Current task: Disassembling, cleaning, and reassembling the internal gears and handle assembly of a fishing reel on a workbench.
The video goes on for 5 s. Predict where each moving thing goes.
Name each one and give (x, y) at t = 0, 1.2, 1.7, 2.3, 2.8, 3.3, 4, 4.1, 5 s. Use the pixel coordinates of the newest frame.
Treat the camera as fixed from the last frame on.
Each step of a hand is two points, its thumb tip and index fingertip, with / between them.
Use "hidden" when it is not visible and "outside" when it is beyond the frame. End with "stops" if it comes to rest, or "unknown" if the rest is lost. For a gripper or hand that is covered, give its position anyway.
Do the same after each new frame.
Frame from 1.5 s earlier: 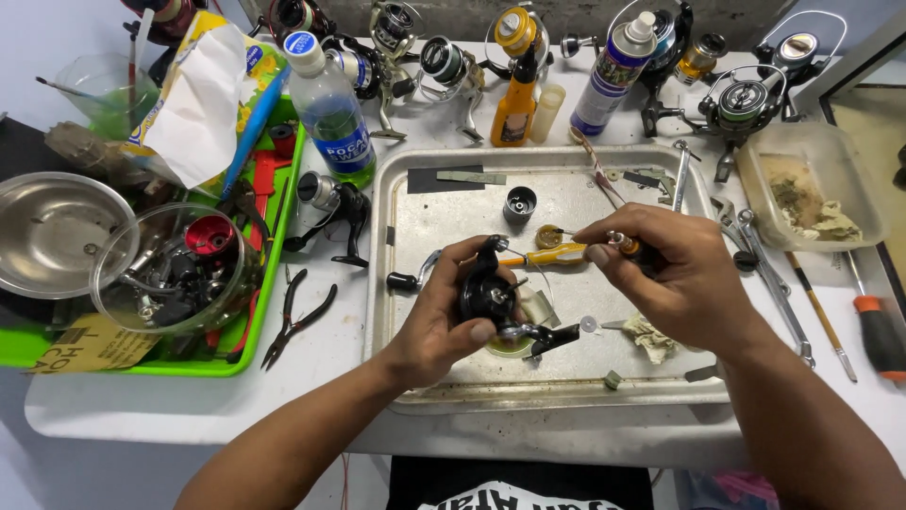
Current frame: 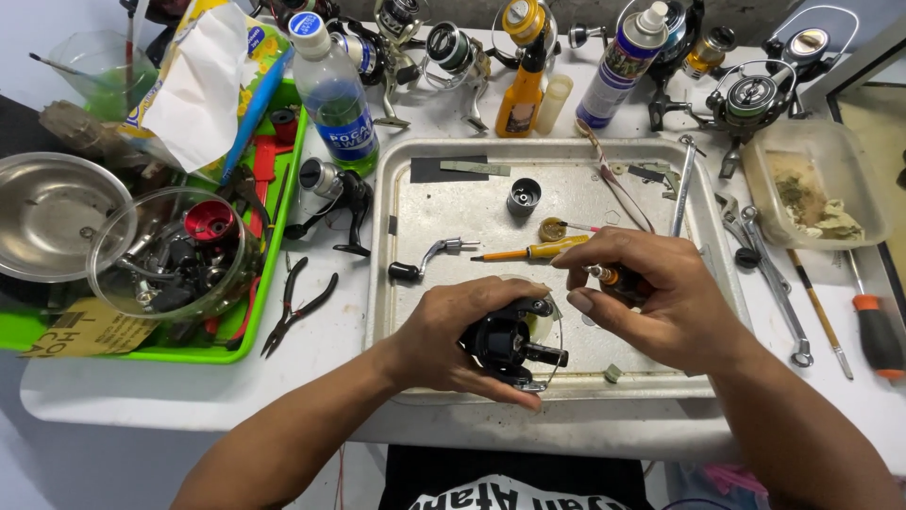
black spinning reel body: (503, 344) (504, 323) (471, 267) (485, 267) (506, 279) (504, 271) (512, 282) (508, 272) (503, 269)
small orange and black screwdriver: (616, 279) (581, 316) (643, 224) (611, 284) stops
left hand: (533, 411)/(535, 292) (525, 395)/(510, 274) (476, 299)/(495, 224) (497, 278)/(506, 251) (513, 299)/(510, 241) (496, 289)/(490, 248) (515, 314)/(500, 263) (508, 297)/(493, 255) (505, 289)/(484, 254)
right hand: (571, 298)/(559, 267) (529, 363)/(528, 274) (623, 242)/(620, 216) (602, 276)/(615, 250) (561, 279)/(569, 238) (606, 217)/(542, 236) (556, 227)/(531, 236) (575, 224)/(531, 233) (537, 304)/(529, 231)

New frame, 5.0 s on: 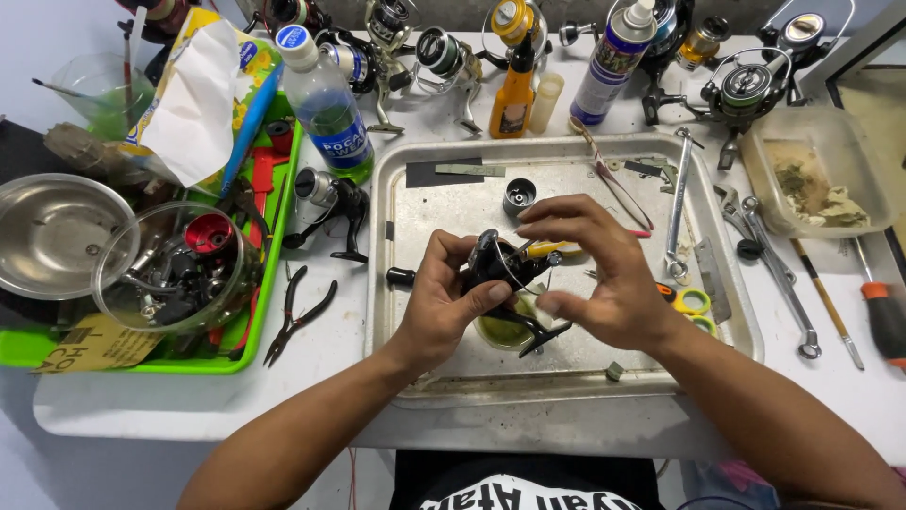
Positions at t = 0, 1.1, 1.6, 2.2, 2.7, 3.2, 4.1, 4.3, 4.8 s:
black spinning reel body: (498, 269) (384, 208) (375, 210) (405, 202) (429, 159) (416, 197) stops
silver reel handle with black knob: (403, 278) (403, 278) (403, 278) (403, 278) (403, 278) (428, 247) (487, 268) (497, 273) (503, 262)
left hand: (501, 290)/(479, 255) (344, 183)/(381, 169) (323, 189)/(366, 177) (413, 187)/(400, 174) (429, 210)/(394, 177) (429, 267)/(421, 258) (491, 284)/(482, 284) (501, 293)/(496, 285) (504, 288)/(508, 270)
right hand: (530, 303)/(521, 230) (561, 207)/(534, 224) (532, 225)/(546, 239) (489, 221)/(476, 168) (473, 159)/(476, 160) (461, 207)/(454, 192) (508, 300)/(503, 272) (509, 309)/(515, 290) (542, 276)/(541, 261)

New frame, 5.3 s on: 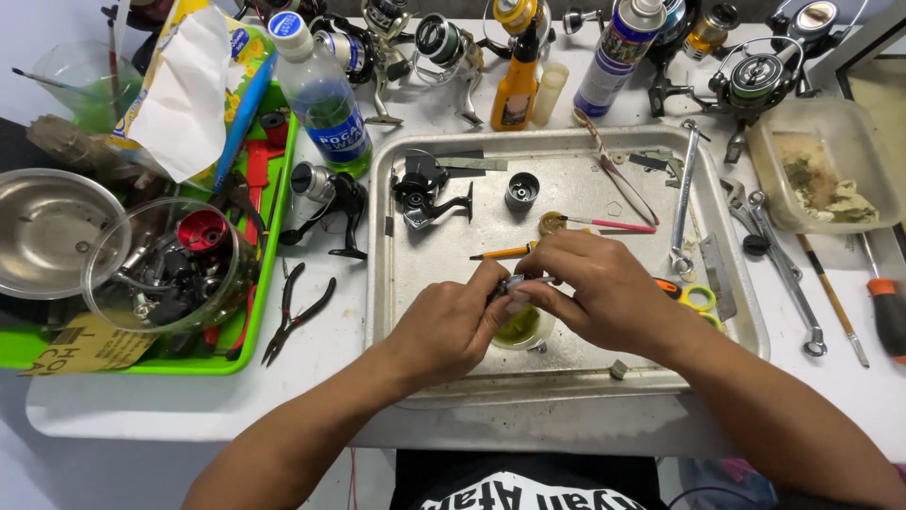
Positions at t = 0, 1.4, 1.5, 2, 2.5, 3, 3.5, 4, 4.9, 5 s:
silver reel handle with black knob: (507, 285) (473, 256) (483, 256) (484, 275) (489, 276) (490, 277) (495, 281) (494, 289) stops
pink-handled brush: (606, 224) (630, 193) (647, 201) (632, 304) (582, 325) (601, 309) (596, 312) (630, 315) (612, 317) (610, 308)
left hand: (512, 299)/(507, 290) (491, 269)/(482, 283) (496, 272)/(485, 292) (509, 293)/(477, 286) (511, 292)/(480, 281) (514, 294)/(480, 274) (515, 295)/(483, 280) (499, 280)/(500, 324) (499, 290)/(495, 330) (497, 290)/(503, 330)
right hand: (516, 285)/(521, 276) (641, 229)/(641, 187) (668, 245)/(652, 234) (611, 309)/(594, 290) (563, 324)/(544, 307) (584, 306)/(562, 287) (574, 311)/(552, 300) (620, 315)/(601, 298) (594, 314)/(574, 301) (593, 305)/(571, 290)

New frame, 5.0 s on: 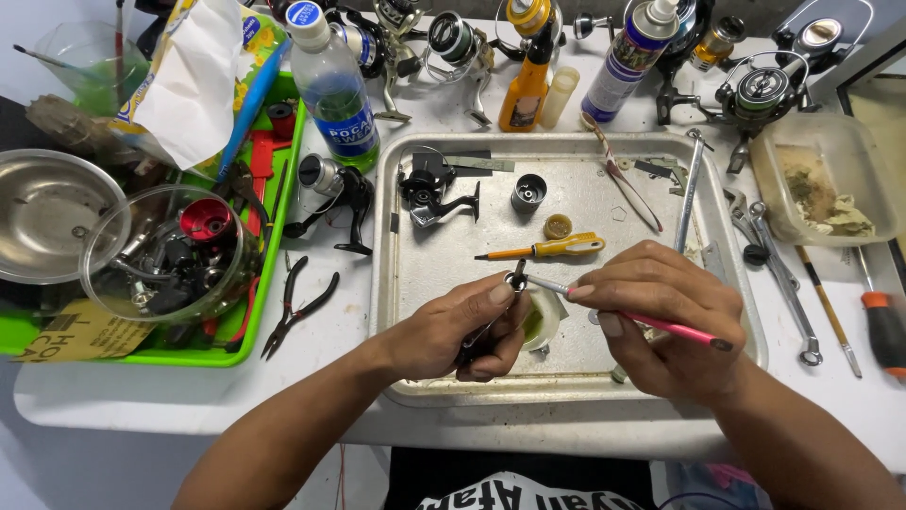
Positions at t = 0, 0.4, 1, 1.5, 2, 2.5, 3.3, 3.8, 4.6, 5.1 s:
silver reel handle with black knob: (504, 295) (503, 289) (508, 269) (487, 266) (489, 266) (507, 291) (510, 295) (515, 308) (521, 307) (504, 287)
pink-handled brush: (624, 312) (626, 313) (626, 320) (601, 334) (618, 323) (644, 289) (670, 272) (640, 280) (643, 310) (670, 281)
left hand: (505, 290)/(509, 331) (508, 283)/(510, 324) (511, 280)/(503, 307) (506, 284)/(485, 271) (506, 281)/(483, 266) (526, 303)/(497, 280) (524, 306)/(500, 285) (526, 315)/(502, 298) (529, 312)/(508, 295) (526, 306)/(514, 299)
right hand: (603, 309)/(581, 293) (608, 305)/(590, 288) (611, 311)/(595, 289) (583, 323)/(571, 304) (609, 309)/(590, 301) (624, 294)/(602, 286) (661, 270)/(632, 270) (630, 282)/(597, 288) (621, 309)/(590, 315) (656, 278)/(628, 273)

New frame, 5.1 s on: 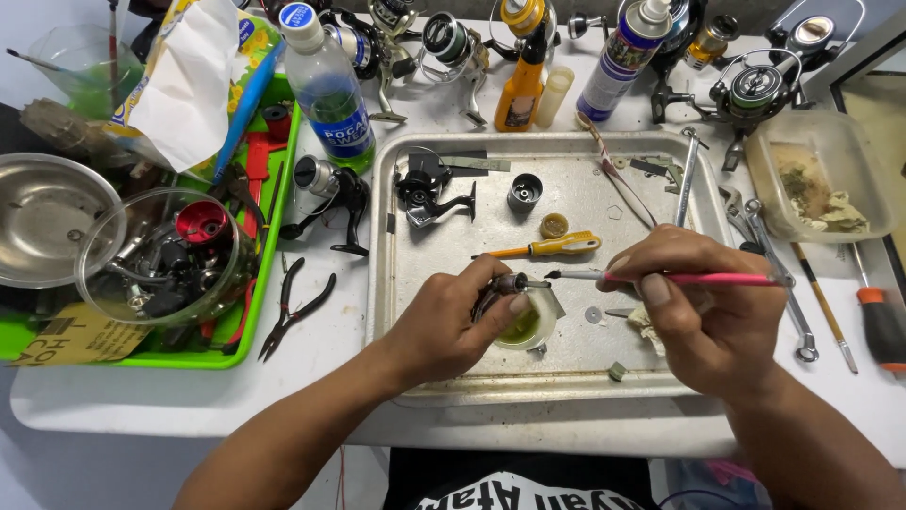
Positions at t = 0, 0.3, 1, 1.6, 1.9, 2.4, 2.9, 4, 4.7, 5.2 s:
silver reel handle with black knob: (500, 286) (507, 285) (510, 279) (500, 282) (503, 287) (502, 284) (495, 309) (498, 327) (502, 295) (508, 293)
pink-handled brush: (662, 278) (639, 307) (607, 342) (592, 342) (638, 295) (654, 273) (630, 303) (632, 303) (619, 261) (558, 276)
left hand: (521, 305)/(510, 298) (518, 299)/(511, 312) (513, 293)/(508, 310) (516, 300)/(500, 285) (519, 307)/(500, 292) (508, 286)/(502, 315) (498, 287)/(499, 330) (498, 303)/(500, 350) (528, 313)/(513, 308) (504, 314)/(510, 293)
right hand: (649, 275)/(621, 270) (615, 301)/(591, 292) (587, 327)/(563, 309) (574, 327)/(556, 311) (619, 296)/(596, 285) (647, 276)/(617, 269) (612, 303)/(588, 288) (612, 304)/(583, 293) (576, 290)/(580, 264) (515, 308)/(533, 288)

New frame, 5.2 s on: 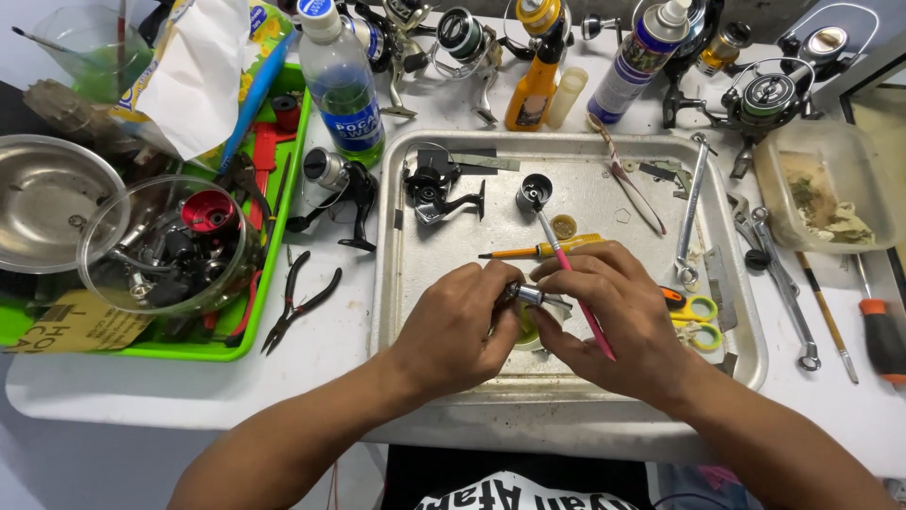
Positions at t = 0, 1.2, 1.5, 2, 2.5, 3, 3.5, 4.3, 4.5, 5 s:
silver reel handle with black knob: (518, 292) (531, 279) (534, 282) (536, 286) (539, 292) (528, 281) (527, 292) (525, 312) stops
pink-handled brush: (571, 276) (587, 255) (588, 256) (588, 252) (579, 256) (597, 270) (593, 277) (580, 276) stops
left hand: (512, 313)/(519, 292) (525, 303)/(533, 268) (531, 302)/(541, 276) (533, 299)/(542, 278) (532, 301)/(543, 288) (525, 309)/(532, 296) (542, 331)/(540, 305) (550, 329)/(514, 312) stops
right hand: (526, 308)/(545, 287) (541, 282)/(558, 261) (547, 277)/(550, 269) (549, 286)/(553, 268) (552, 293)/(552, 280) (547, 316)/(554, 281) (544, 330)/(549, 296) (538, 325)/(546, 300) (536, 323)/(543, 301) (543, 324)/(549, 309)

